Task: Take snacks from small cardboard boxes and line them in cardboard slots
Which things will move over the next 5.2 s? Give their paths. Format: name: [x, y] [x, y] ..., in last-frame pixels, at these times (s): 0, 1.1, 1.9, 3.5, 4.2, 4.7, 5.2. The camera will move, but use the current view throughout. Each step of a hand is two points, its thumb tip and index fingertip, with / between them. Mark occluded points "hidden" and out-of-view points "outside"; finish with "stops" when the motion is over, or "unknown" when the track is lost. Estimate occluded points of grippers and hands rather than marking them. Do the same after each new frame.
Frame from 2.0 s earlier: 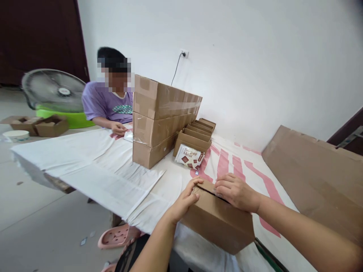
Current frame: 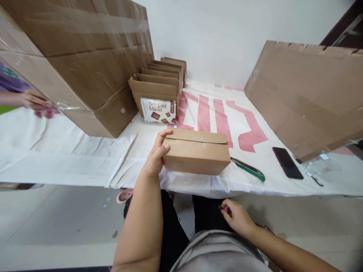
small cardboard box: [196, 152] [198, 155] [200, 161] [204, 160] [205, 160] [204, 168] [207, 165]
turquoise snack packet: hidden hidden hidden hidden hidden [192, 164] [203, 164]
left hand: [168, 146]/[171, 132] [168, 147]/[171, 132] [153, 143]/[171, 133] [171, 151]/[173, 131] [155, 153]/[162, 125] [158, 178]/[160, 132] [161, 168]/[160, 130]
right hand: [225, 211]/[222, 211] [234, 186]/[235, 190] [225, 177]/[222, 165] [209, 152]/[196, 159] [181, 157]/[163, 146] [212, 181]/[203, 168] [185, 174]/[180, 172]

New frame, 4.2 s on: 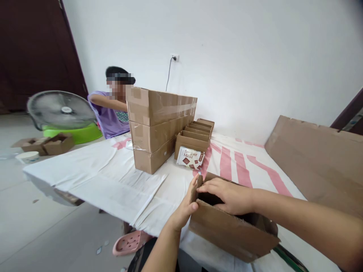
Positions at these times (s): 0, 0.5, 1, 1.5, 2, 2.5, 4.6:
small cardboard box: [233, 221] [233, 231] [235, 228] [236, 228] [231, 220] [183, 168] [183, 161]
turquoise snack packet: hidden [218, 222] [230, 225] [242, 229] [263, 164] [260, 171] [172, 186]
left hand: [193, 201]/[197, 174] [198, 229]/[199, 182] [198, 218]/[198, 180] [198, 206]/[196, 177] [191, 193]/[195, 182] [158, 153]/[159, 148] [161, 181]/[160, 177]
right hand: [212, 211]/[197, 195] [241, 254]/[230, 231] [208, 234]/[203, 230] [212, 217]/[218, 217] [289, 150]/[284, 143] [274, 156]/[274, 159] [185, 202]/[188, 189]

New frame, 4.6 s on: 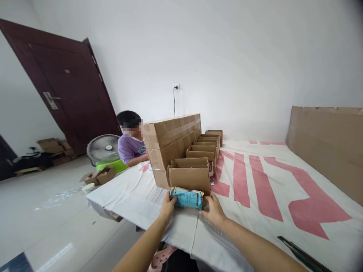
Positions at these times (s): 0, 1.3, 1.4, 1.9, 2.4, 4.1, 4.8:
right hand: [201, 213]/[202, 201] [219, 198]/[217, 200] [221, 204]/[219, 206] outside outside [212, 167]/[213, 156] [213, 163]/[213, 153]

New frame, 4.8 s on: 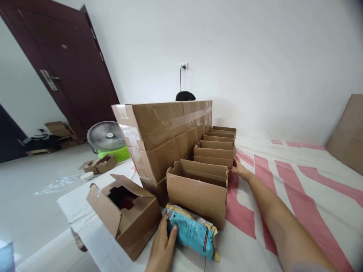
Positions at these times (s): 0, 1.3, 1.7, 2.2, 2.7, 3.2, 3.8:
left hand: [171, 223]/[168, 211] [173, 224]/[169, 211] [172, 225]/[169, 211] [174, 225]/[169, 211] [174, 223]/[169, 209] [175, 222]/[174, 212] [183, 236]/[172, 209]

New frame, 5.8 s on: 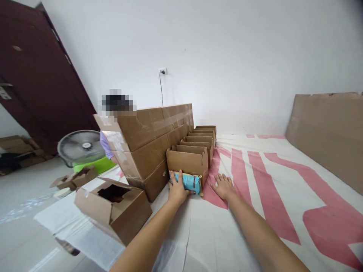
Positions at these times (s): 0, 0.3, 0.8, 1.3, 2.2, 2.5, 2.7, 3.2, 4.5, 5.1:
small cardboard box with red snack: [115, 209] [115, 209] [115, 209] [115, 209] [122, 211] [123, 215] [130, 224] [168, 244] outside outside
green utility knife: hidden hidden hidden hidden hidden hidden hidden outside [227, 236] outside
left hand: [190, 191]/[180, 171] [190, 187]/[180, 168] [190, 206]/[186, 183] [99, 187]/[109, 181] [112, 187]/[112, 184] [116, 191]/[117, 185] [119, 199]/[123, 189] [149, 216]/[155, 205] [223, 247]/[227, 221] [223, 245]/[225, 220]

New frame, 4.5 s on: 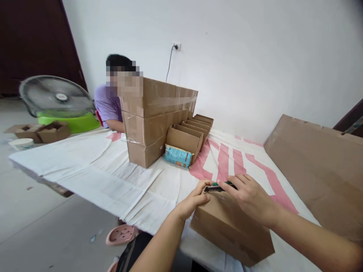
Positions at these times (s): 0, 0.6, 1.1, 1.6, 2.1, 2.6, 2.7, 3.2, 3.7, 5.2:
small cardboard box with red snack: [233, 227] [231, 222] [232, 222] [233, 225] [233, 227] [232, 227] [233, 228] [233, 227] [238, 234] [239, 230]
green utility knife: [220, 187] [261, 205] [277, 229] [294, 255] stops
left hand: [210, 198]/[214, 186] [210, 197]/[213, 186] [207, 187]/[213, 186] [204, 188]/[214, 183] [205, 192]/[214, 182] [209, 192]/[215, 185] [210, 193]/[215, 186] [210, 190]/[215, 186] [216, 210]/[215, 185] [217, 240]/[221, 199]
right hand: [234, 188]/[220, 184] [274, 202]/[254, 201] unknown

